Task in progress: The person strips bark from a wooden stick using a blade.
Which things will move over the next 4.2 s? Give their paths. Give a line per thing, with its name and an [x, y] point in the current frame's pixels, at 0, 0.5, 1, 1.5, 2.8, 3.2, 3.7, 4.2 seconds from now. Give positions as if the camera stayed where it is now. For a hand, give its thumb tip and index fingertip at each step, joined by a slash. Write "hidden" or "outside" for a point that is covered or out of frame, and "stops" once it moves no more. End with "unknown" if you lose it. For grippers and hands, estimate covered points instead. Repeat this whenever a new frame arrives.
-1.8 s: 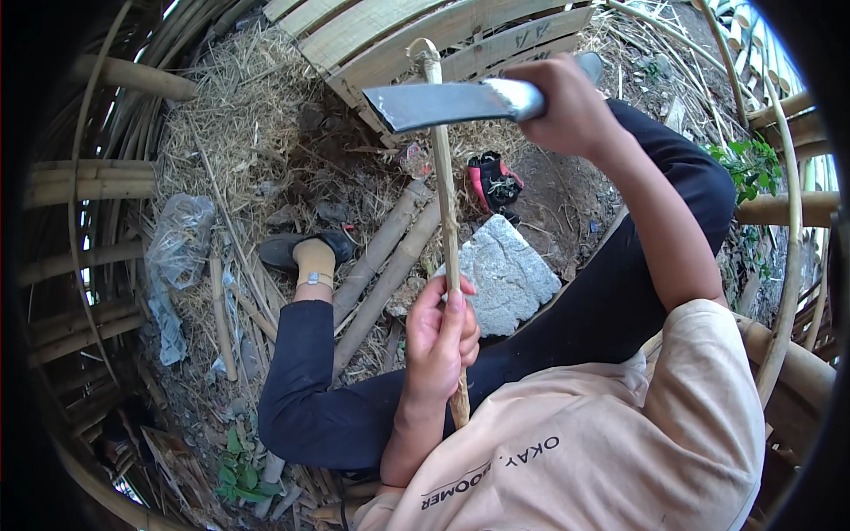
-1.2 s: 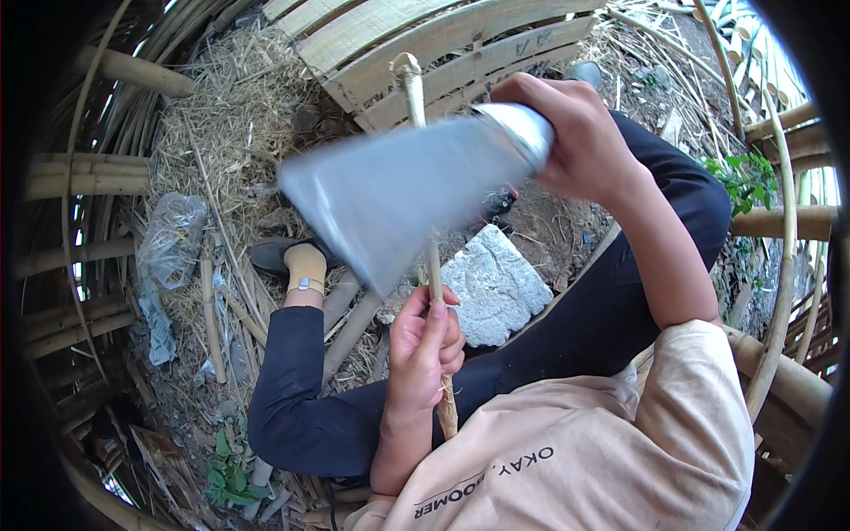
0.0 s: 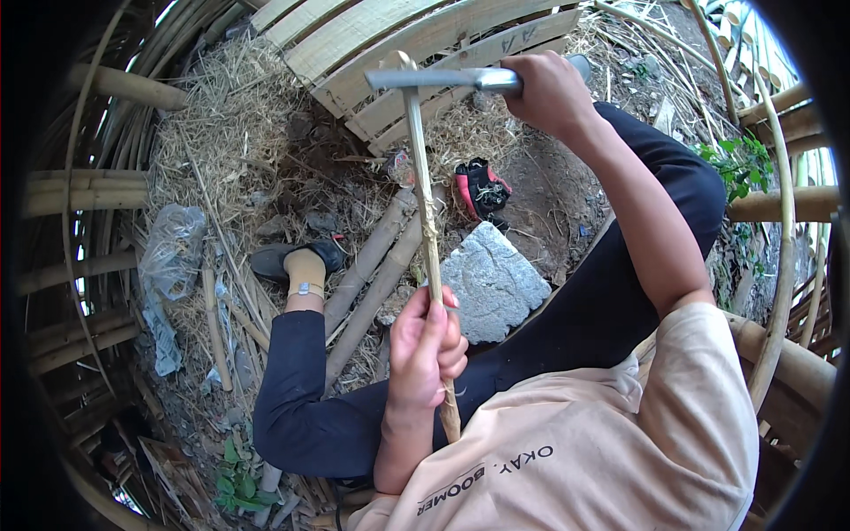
pale wooden stick: [430, 242] [420, 247] [437, 245] [461, 246] [400, 246] [411, 242] [415, 243] [387, 248]
machete with metal handle: [467, 80] [449, 132] [465, 66] [503, 38] [597, 48] [538, 42] [497, 43] [425, 155]
left hand: [435, 301]/[450, 304] [431, 296]/[447, 301] [445, 298]/[458, 300] [470, 303]/[479, 305] [417, 314]/[433, 318] [418, 312]/[437, 315] [421, 315]/[439, 318] [396, 301]/[416, 299]
right hand: [505, 89]/[501, 80] [499, 89]/[485, 79] [518, 77]/[509, 63] [463, 70]/[474, 77] [576, 18]/[571, 19] [502, 59]/[502, 59] [489, 84]/[500, 75] [471, 163]/[466, 146]

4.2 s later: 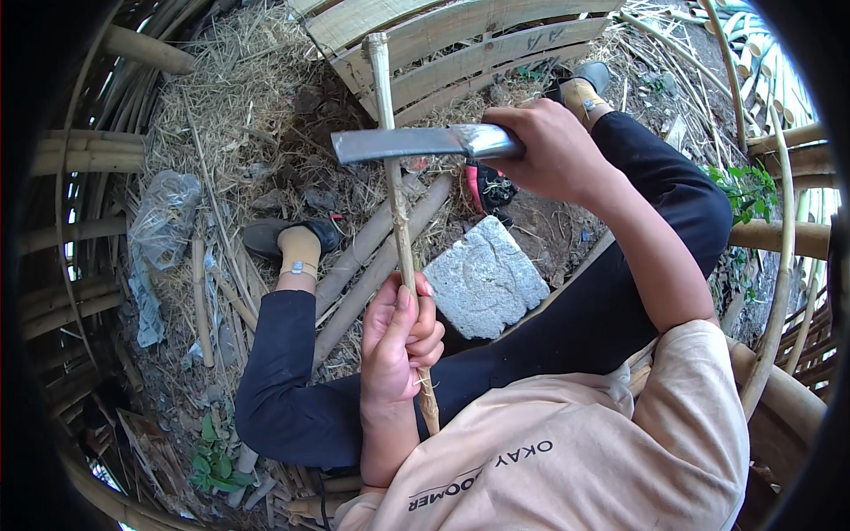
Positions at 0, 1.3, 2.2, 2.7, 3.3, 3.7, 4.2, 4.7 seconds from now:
pale wooden stick: [401, 232] [440, 238] [429, 239] [433, 244] [448, 247] [447, 242] [457, 243] [458, 242]
machete with metal handle: [449, 141] [476, 125] [460, 151] [462, 128] [495, 75] [493, 92] [493, 84] [486, 74]
left hand: [405, 289]/[425, 289] [443, 298]/[459, 311] [431, 289]/[448, 297] [440, 294]/[453, 300] [452, 300]/[464, 306] [450, 291]/[464, 295] [461, 299]/[471, 306] [446, 300]/[467, 318]
right hand: [495, 156]/[492, 137] [511, 134]/[505, 121] [509, 149]/[503, 137] [506, 134]/[502, 121] [523, 89]/[515, 73] [534, 100]/[518, 81] [522, 96]/[512, 84] [512, 100]/[510, 89]

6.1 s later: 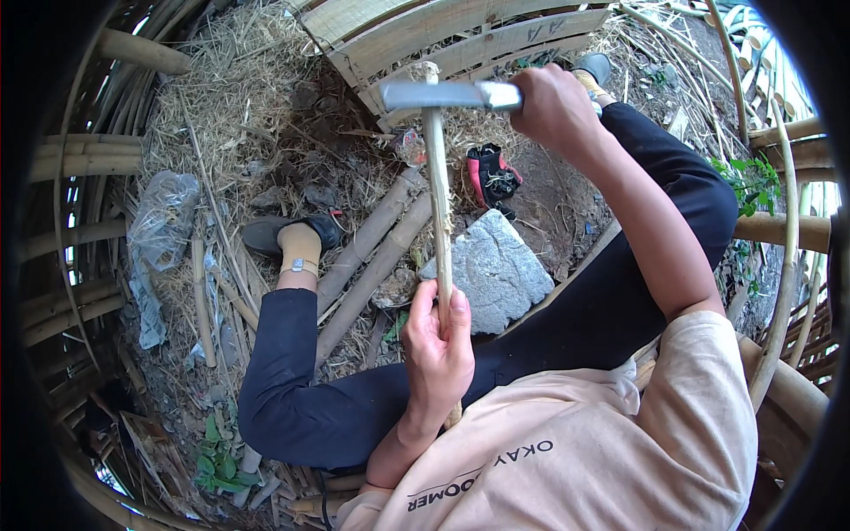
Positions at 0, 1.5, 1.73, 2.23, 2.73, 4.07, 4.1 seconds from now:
pale wooden stick: [442, 239] [435, 238] [435, 237] [471, 228] [449, 238] [461, 232] [460, 232]
machete with metal handle: [471, 96] [505, 74] [471, 104] [596, 11] [506, 79] [505, 68] [503, 68]
left hand: [461, 293]/[462, 298] [439, 283]/[456, 290] [439, 287]/[456, 293] [465, 311]/[478, 319] [450, 287]/[466, 293] [453, 290]/[475, 299] [451, 290]/[474, 299]
right hand: [522, 103]/[518, 94] [536, 90]/[524, 73] [516, 114]/[502, 99] [592, 15]/[609, 26] [535, 99]/[532, 81] [550, 79]/[541, 61] [549, 81]/[539, 63]

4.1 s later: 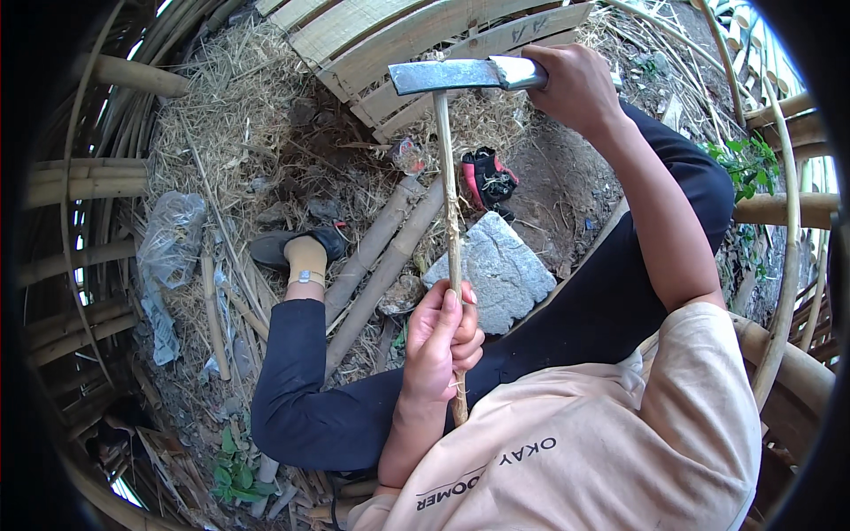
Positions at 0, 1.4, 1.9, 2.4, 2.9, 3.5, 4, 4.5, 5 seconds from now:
pale wooden stick: [453, 236] [476, 240] [478, 231] [478, 232] [467, 238] [443, 229] [450, 233] [458, 236] [439, 232]
machete with metal handle: [487, 73] [507, 65] [515, 63] [522, 78] [501, 84] [570, 23] [488, 69] [478, 82] [530, 14]
left hand: [448, 292]/[470, 299] [473, 304]/[491, 313] [476, 307]/[491, 319] [472, 302]/[490, 314] [466, 300]/[485, 307] [452, 304]/[472, 311] unknown
right hand: [533, 81]/[522, 65] [545, 68]/[537, 44] [537, 45]/[544, 42] [550, 94]/[546, 70] [538, 91]/[555, 82] [573, 45]/[580, 43] [512, 91]/[522, 74] [528, 100]/[521, 82] [551, 48]/[563, 48]

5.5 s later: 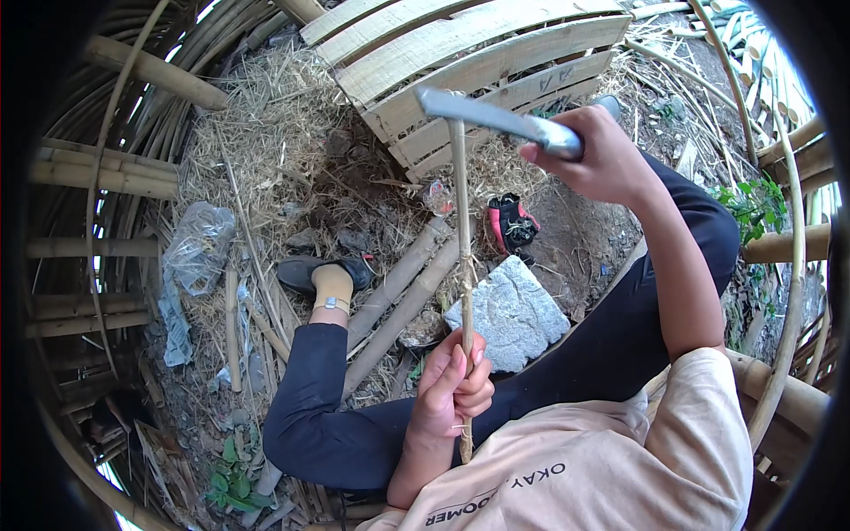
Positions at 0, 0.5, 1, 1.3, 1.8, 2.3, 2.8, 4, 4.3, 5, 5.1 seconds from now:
pale wooden stick: [466, 272] [486, 276] [476, 276] [473, 277] [477, 276] [458, 275] [484, 280] [413, 294] [409, 297] [434, 306] [441, 305]
machete with metal handle: [518, 125] [512, 132] [499, 134] [496, 127] [499, 127] [566, 74] [514, 130] [499, 178] [445, 143] [467, 217] [475, 216]
left hand: [457, 347]/[476, 358] [458, 349]/[496, 359] [467, 347]/[491, 358] [468, 343]/[487, 357] [472, 346]/[491, 357] [459, 343]/[478, 350] [478, 338]/[496, 345] [422, 302]/[435, 307] [412, 291]/[427, 302] [430, 291]/[446, 304] [438, 287]/[452, 303]
right hand: [527, 152]/[547, 152] [550, 161]/[554, 151] [550, 149]/[546, 131] [550, 135]/[546, 120] [550, 129]/[545, 116] [585, 102]/[582, 92] [535, 145]/[552, 143] [565, 140]/[536, 111] [512, 144]/[517, 109] [513, 211]/[514, 199] [517, 213]/[520, 200]

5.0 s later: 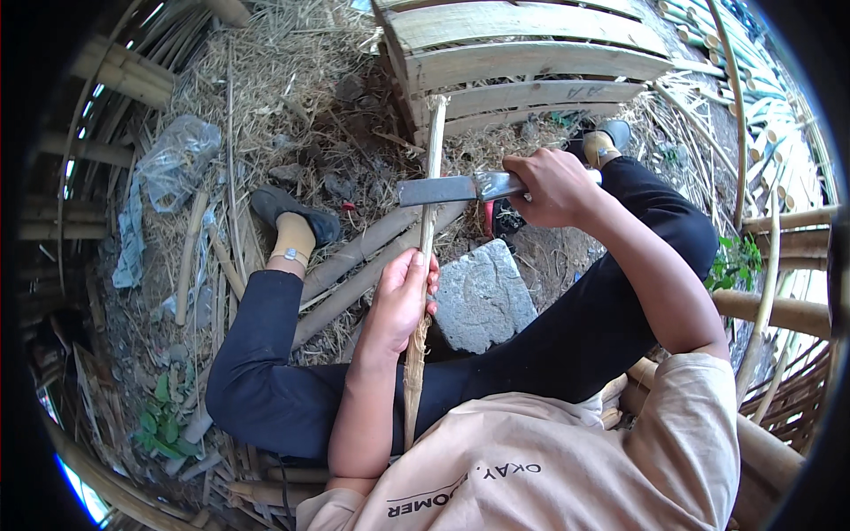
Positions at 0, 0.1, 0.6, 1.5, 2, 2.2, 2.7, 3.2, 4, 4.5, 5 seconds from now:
pale wooden stick: [424, 265] [430, 267] [453, 269] [457, 269] [452, 260] [445, 258] [445, 267] [438, 257] [465, 263] stops
machete with metal handle: [475, 187] [481, 189] [504, 190] [495, 185] [492, 180] [484, 195] [493, 191] [512, 160] [529, 145] [491, 181] [526, 146]
left hand: [424, 250]/[436, 266] [431, 247]/[442, 267] [455, 245]/[462, 269] [457, 259]/[467, 277] [451, 250]/[462, 265] [448, 251]/[456, 267] [452, 261]/[453, 276] [443, 250]/[449, 264] [468, 265]/[471, 281] [457, 257]/[467, 276] [468, 267]/[472, 287]
right hand: [522, 194]/[525, 183] [523, 198]/[528, 187] [536, 205]/[545, 199] [529, 199]/[534, 195] [515, 197]/[524, 198] [517, 210]/[524, 207] [533, 199]/[536, 194] [547, 177]/[550, 173] [559, 165]/[554, 156] [531, 196]/[532, 188] [562, 167]/[561, 157]

